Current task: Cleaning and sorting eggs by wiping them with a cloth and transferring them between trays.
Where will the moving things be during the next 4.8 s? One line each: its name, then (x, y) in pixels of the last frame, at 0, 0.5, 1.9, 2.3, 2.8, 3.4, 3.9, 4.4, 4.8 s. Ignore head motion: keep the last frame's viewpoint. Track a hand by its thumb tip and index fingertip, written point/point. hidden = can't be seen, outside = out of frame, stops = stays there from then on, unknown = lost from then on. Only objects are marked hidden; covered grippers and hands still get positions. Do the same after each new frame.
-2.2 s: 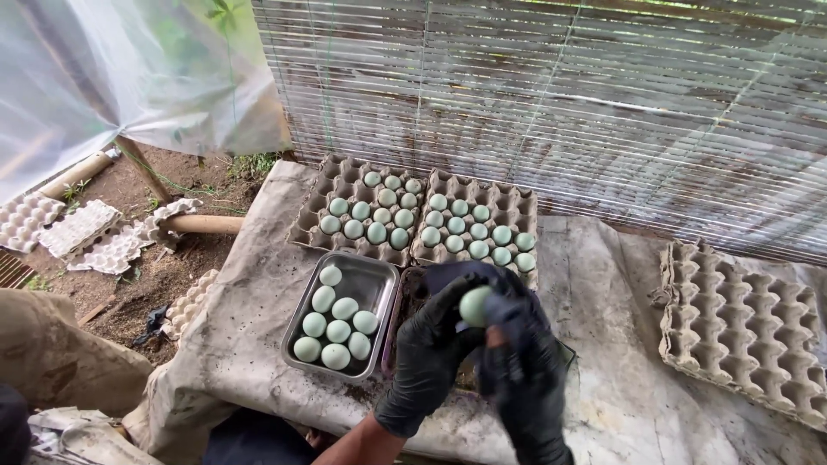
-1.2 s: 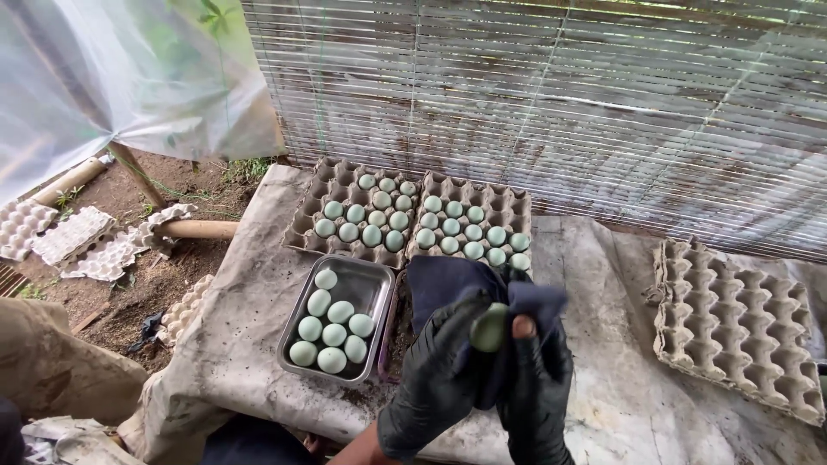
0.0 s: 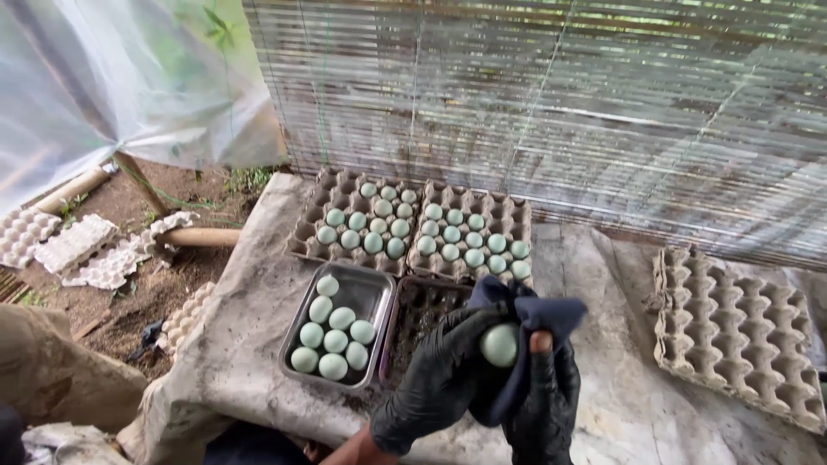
pale green egg: (500, 344) (483, 336) (479, 316) (494, 323) (498, 324) (503, 325) (495, 334) (486, 319) (476, 331)
dark navy cloth: (523, 333) (504, 319) (498, 314) (501, 313) (507, 317) (517, 315) (517, 299) (480, 297) (484, 313)
left hand: (493, 370)/(505, 314) (485, 358)/(497, 309) (485, 343)/(482, 286) (490, 343)/(492, 285) (500, 355)/(495, 304) (496, 360)/(499, 305) (498, 372)/(489, 305) (477, 353)/(471, 294) (477, 363)/(434, 263)
right hand: (540, 347)/(525, 317) (515, 336)/(503, 317) (502, 326)/(500, 305) (531, 312)/(507, 295) (494, 344)/(503, 315) (536, 313)/(527, 299) (533, 300)/(517, 278) (507, 336)/(505, 299) (492, 325)/(475, 304)

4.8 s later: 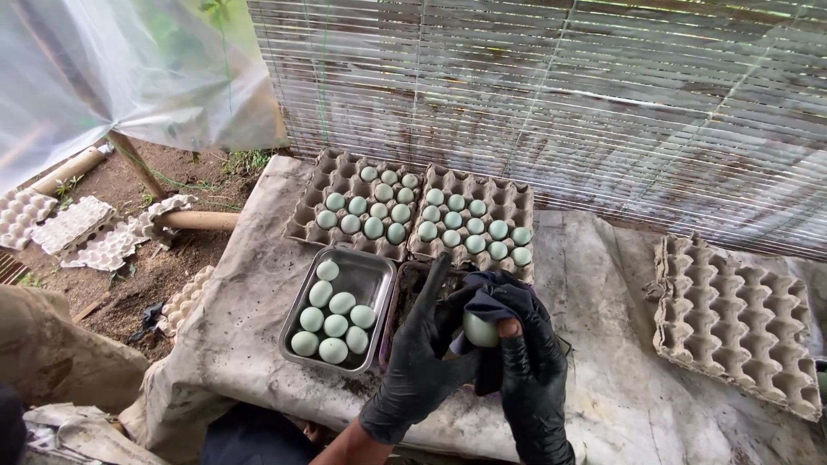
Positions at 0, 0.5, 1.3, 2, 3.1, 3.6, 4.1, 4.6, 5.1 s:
pale green egg: (482, 328) (465, 326) (458, 319) (493, 338) (496, 338) (489, 315) (461, 232) (499, 194) (502, 191)
dark navy cloth: (491, 310) (501, 349) (508, 335) (478, 302) (498, 304) (496, 357) (612, 396) (602, 387) (596, 376)
left hand: (482, 359)/(441, 258) (449, 332)/(458, 291) (446, 335)/(452, 288) (489, 375)/(491, 310) (505, 379)/(499, 309) (501, 340)/(482, 292) (472, 245)/(453, 212) (506, 208)/(500, 177) (500, 199)/(510, 176)
right hand: (499, 322)/(482, 301) (500, 338)/(489, 313) (537, 362)/(534, 324) (524, 306)/(511, 277) (526, 341)/(528, 301) (519, 337)/(507, 307) (624, 369)/(636, 359) (624, 359)/(635, 364) (613, 369)/(617, 363)

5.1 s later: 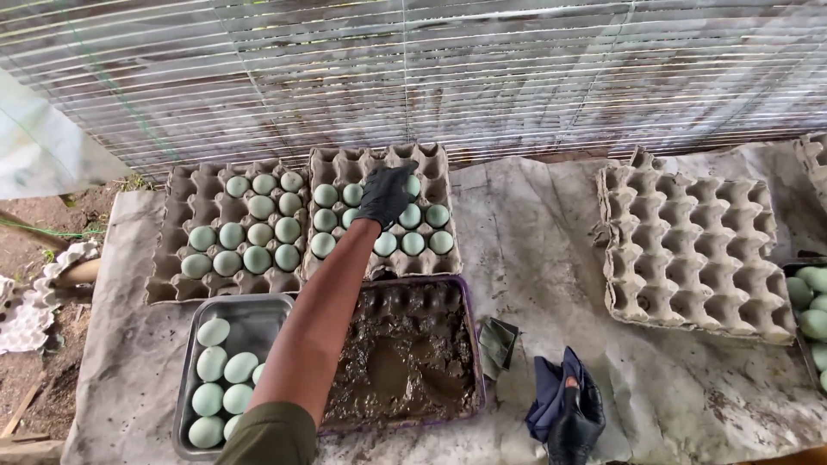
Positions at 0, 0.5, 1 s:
left hand: (410, 197)/(414, 165) (408, 190)/(422, 186) (410, 200)/(414, 178)

